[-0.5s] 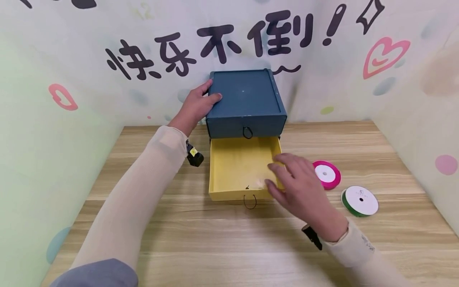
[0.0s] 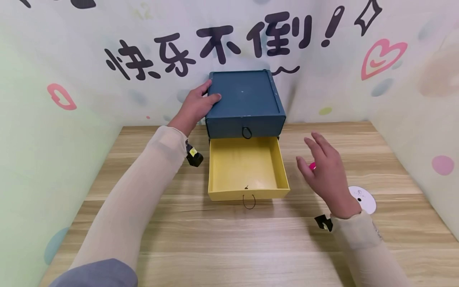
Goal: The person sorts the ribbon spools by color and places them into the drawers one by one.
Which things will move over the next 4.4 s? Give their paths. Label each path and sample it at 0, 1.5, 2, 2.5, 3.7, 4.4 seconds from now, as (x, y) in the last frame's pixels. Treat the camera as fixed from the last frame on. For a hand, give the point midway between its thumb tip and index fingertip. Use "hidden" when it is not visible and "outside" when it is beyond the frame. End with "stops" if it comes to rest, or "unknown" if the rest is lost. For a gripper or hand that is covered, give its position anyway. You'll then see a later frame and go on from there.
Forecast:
pink ribbon spool: (313, 167) (321, 174) (322, 174) (320, 173) (309, 168) (309, 164)
right hand: (301, 149) (320, 173) (318, 177) (316, 174) (307, 173) (307, 169)

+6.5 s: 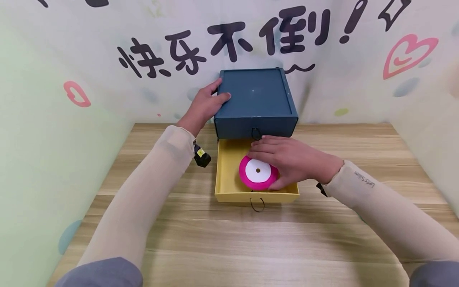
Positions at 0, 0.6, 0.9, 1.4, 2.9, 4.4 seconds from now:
pink ribbon spool: (258, 171) (253, 171) (250, 171) (248, 171) stops
right hand: (258, 174) (252, 174) (250, 175) (249, 176) (253, 172) (268, 164)

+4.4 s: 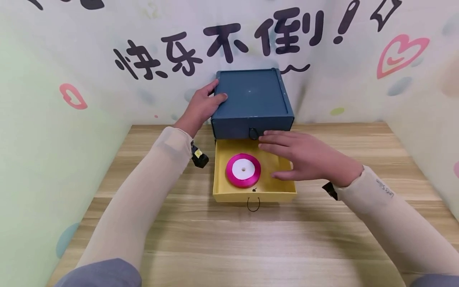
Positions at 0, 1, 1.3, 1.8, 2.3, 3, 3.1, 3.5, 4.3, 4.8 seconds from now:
yellow drawer with loop handle: (254, 170) (253, 170) (251, 163) (249, 155) (249, 147) stops
right hand: (265, 163) (257, 174) (258, 161) (257, 140) (254, 129) (256, 132) (257, 137) (263, 157) (250, 177) (248, 181)

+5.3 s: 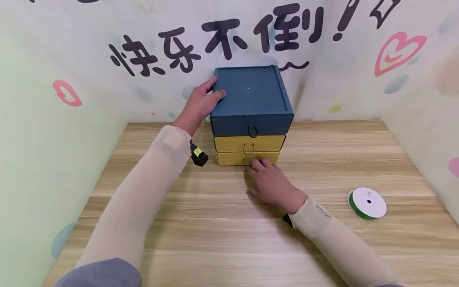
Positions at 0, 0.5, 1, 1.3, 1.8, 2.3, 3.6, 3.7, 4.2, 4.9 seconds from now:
yellow drawer with loop handle: (247, 159) (247, 162) (247, 163) (247, 163) (247, 165) (248, 169) (251, 184) stops
right hand: (246, 179) (246, 185) (250, 172) (249, 174) (249, 176) (252, 188) (256, 220) (257, 222) (258, 228) (280, 211)

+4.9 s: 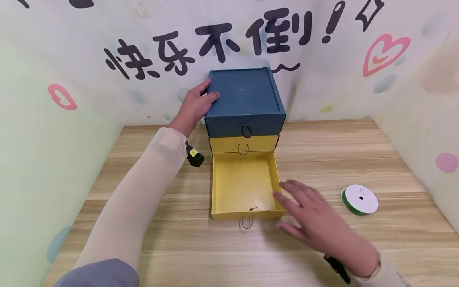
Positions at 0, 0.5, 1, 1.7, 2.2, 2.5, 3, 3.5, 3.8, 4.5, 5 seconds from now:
green ribbon spool: (360, 199) (360, 199) (360, 199) (358, 198) (358, 198) (358, 197) (351, 187) (341, 182) (338, 178) (319, 171) (305, 173)
right hand: (273, 208) (355, 192) (361, 196) (350, 200) (352, 200) (352, 198) (346, 192) (338, 184) (335, 181) (317, 176) (301, 178)

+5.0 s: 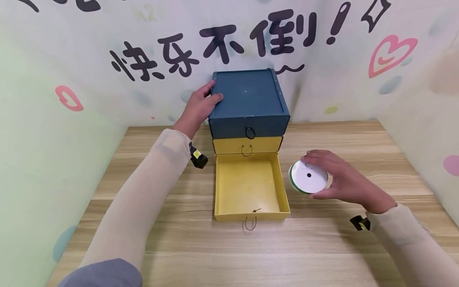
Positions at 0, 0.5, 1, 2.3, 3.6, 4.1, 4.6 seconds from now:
green ribbon spool: (308, 175) (293, 177) (281, 181) (253, 185) (246, 181) stops
right hand: (305, 180) (289, 182) (279, 186) (251, 190) (243, 184) stops

